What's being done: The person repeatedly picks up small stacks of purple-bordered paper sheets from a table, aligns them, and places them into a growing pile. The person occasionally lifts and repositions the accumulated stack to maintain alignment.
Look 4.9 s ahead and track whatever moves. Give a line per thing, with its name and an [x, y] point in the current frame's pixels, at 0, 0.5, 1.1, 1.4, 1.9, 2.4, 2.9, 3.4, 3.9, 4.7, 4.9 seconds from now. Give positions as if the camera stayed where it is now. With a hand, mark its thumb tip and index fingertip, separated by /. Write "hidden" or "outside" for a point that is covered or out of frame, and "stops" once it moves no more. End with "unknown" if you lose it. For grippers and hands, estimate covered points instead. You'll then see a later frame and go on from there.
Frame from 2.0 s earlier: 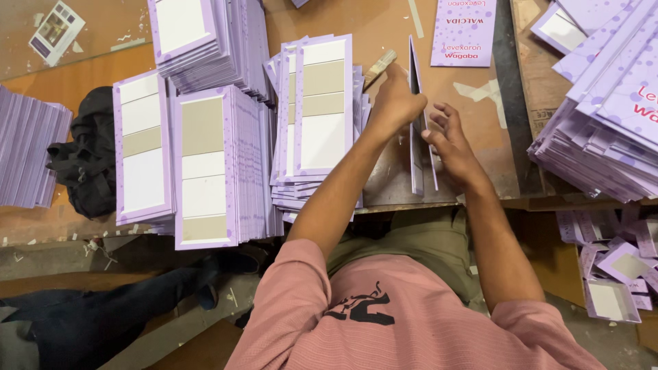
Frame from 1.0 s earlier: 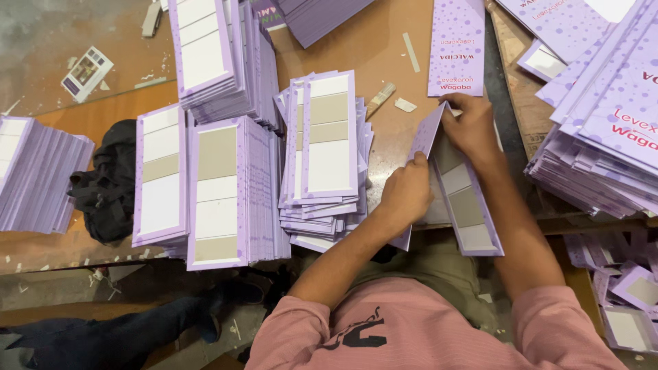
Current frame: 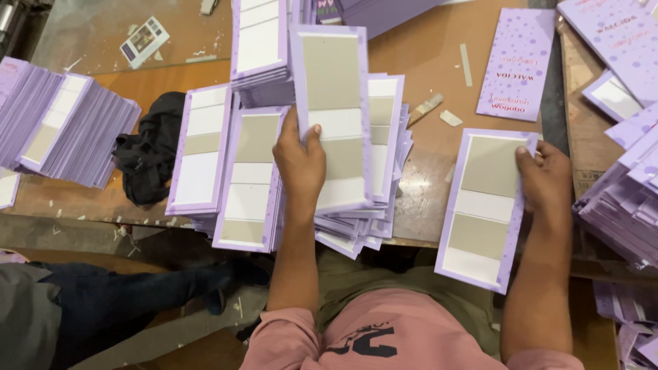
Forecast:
purple-bordered sheet with grey and white panels: [333, 118] [419, 185] [410, 191] [358, 225] [349, 153] [350, 131] [352, 130] [353, 128] [362, 124] [372, 119] [378, 130]
purple-bordered sheet with grey and white panels: [486, 208] [477, 190] hidden hidden hidden hidden hidden hidden hidden hidden hidden
thick stack of purple-bordered sheets: [368, 170] [368, 170] [368, 170] [368, 170] [368, 170] [368, 170] [368, 170] [325, 168] [332, 162] [334, 170] [349, 172]
left hand: [317, 133]/[307, 109] [396, 185]/[391, 158] [389, 205]/[377, 186] [360, 239]/[359, 213] [321, 191]/[317, 190] [331, 136]/[311, 136] [340, 128]/[326, 142] [334, 120]/[331, 139] [337, 118]/[333, 141] [366, 134]/[376, 123] [379, 144]/[393, 131]
right hand: [519, 150]/[520, 143] [520, 130]/[504, 122] [430, 210]/[441, 184] [423, 237]/[401, 208] [372, 152]/[377, 130] [371, 145]/[380, 132] [363, 162]/[372, 147] [364, 156]/[382, 143] [377, 135]/[379, 139] [387, 133]/[406, 111] [395, 145]/[430, 96]

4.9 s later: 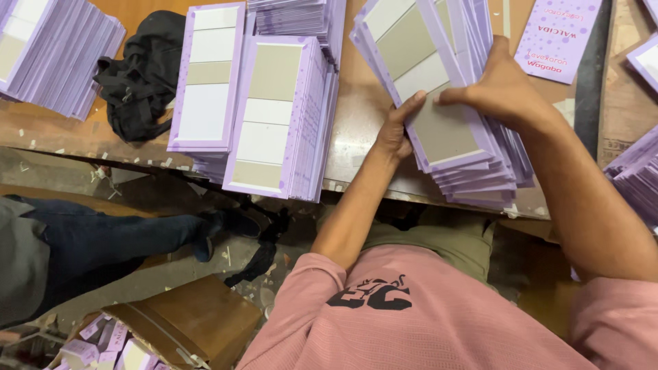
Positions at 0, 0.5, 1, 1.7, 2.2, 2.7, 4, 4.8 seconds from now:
purple-bordered sheet with grey and white panels: [422, 80] [404, 102] hidden hidden hidden hidden hidden hidden
thick stack of purple-bordered sheets: [447, 98] [437, 121] [440, 118] [457, 115] [486, 98] [501, 94] [486, 65] outside
left hand: [420, 96]/[432, 86] [404, 123]/[426, 117] [414, 140]/[435, 128] [448, 134]/[438, 86] [409, 134]/[422, 70] [406, 120]/[424, 68] [431, 128]/[423, 120] [490, 133]/[463, 26]
right hand: [443, 97]/[487, 48] [414, 129]/[475, 62] [428, 137]/[432, 66] [445, 133]/[429, 69] [440, 137]/[440, 66] [456, 127]/[487, 48] [471, 124]/[499, 64] [488, 141]/[511, 86]

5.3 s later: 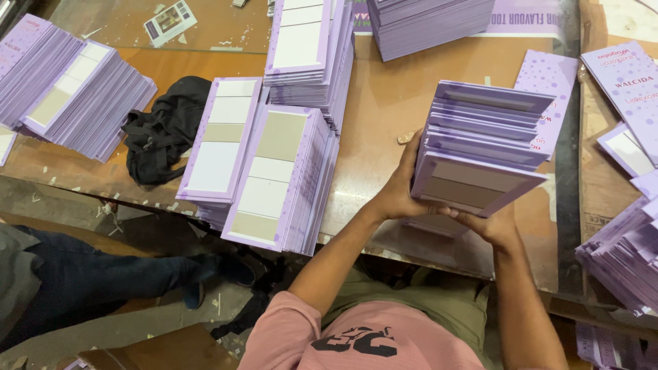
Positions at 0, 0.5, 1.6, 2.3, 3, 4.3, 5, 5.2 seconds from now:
thick stack of purple-bordered sheets: [481, 149] [476, 172] [448, 192] [449, 179] [469, 162] [473, 206] [459, 203] [462, 201]
left hand: [447, 215]/[423, 128] [436, 237]/[418, 159] [424, 232]/[410, 147] [421, 227]/[410, 155] [483, 226]/[473, 130] [408, 220]/[409, 153] [418, 218]/[430, 164] [417, 218]/[427, 161]
right hand: [449, 212]/[459, 181] [446, 234]/[447, 214] [435, 233]/[427, 224] [435, 226]/[434, 207] [441, 217]/[452, 172] [454, 222]/[450, 167] [435, 220]/[439, 167] [434, 217]/[436, 165]

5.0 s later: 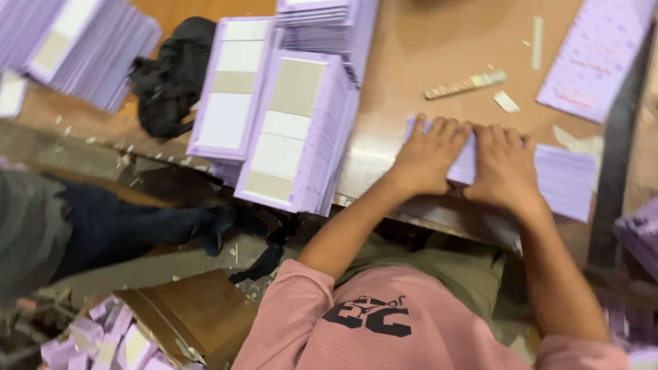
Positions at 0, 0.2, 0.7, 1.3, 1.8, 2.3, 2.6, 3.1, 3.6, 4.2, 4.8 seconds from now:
thick stack of purple-bordered sheets: [496, 170] [501, 167] [506, 156] [507, 151] [495, 147] [482, 141] [483, 142] [481, 143] [503, 158] [507, 163] [512, 174]
left hand: [447, 185]/[467, 124] [447, 185]/[463, 121] [456, 181]/[466, 119] [453, 182]/[465, 117] [458, 181]/[464, 113] [461, 181]/[463, 114] [459, 180]/[464, 116] [459, 177]/[468, 113] [453, 183]/[468, 121] stops
right hand: [466, 188]/[476, 129] [465, 185]/[473, 126] [467, 184]/[479, 119] [465, 182]/[480, 116] [467, 181]/[483, 112] [470, 177]/[481, 111] [471, 177]/[479, 112] [470, 177]/[482, 111] [471, 182]/[482, 120] [471, 183]/[482, 122] [479, 190]/[491, 132]

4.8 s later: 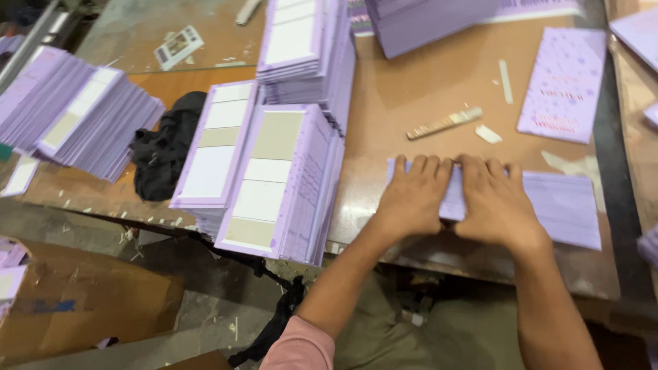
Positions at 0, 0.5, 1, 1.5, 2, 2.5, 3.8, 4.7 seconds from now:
thick stack of purple-bordered sheets: [493, 200] [497, 192] [495, 197] [489, 191] [535, 163] [453, 166] [454, 162] [452, 169]
left hand: [435, 217]/[446, 162] [446, 221]/[457, 157] [448, 218]/[459, 161] [486, 215]/[508, 168] [479, 222]/[455, 132] [431, 230]/[432, 199] [423, 234]/[428, 212] [426, 238]/[430, 199]
right hand: [465, 221]/[464, 161] [516, 238]/[530, 156] [524, 243]/[534, 172] [505, 232]/[573, 189] [474, 234]/[500, 186] [434, 229]/[442, 207] [435, 227]/[438, 212] [457, 205]/[504, 120]

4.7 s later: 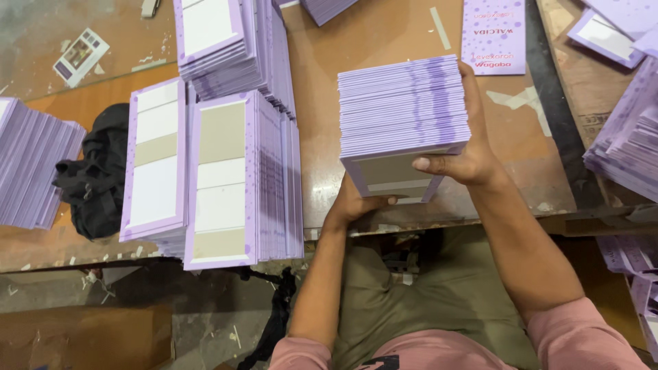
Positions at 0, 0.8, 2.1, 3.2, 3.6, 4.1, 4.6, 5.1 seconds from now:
thick stack of purple-bordered sheets: [403, 125] [396, 128] [413, 141] [395, 139] [394, 140] [405, 137] [405, 140] [397, 141]
left hand: [395, 201]/[389, 161] [391, 185]/[377, 148] [397, 211]/[395, 186] [398, 208]/[400, 188] [401, 207]/[398, 183] [396, 195]/[380, 148] [390, 204]/[362, 131] [399, 214]/[375, 156]
right hand: [415, 162]/[442, 63] [421, 180]/[441, 88] [424, 202]/[422, 180] [421, 203]/[416, 171] [421, 202]/[419, 167] [423, 206]/[418, 177] [427, 202]/[430, 149] [418, 187]/[433, 94]

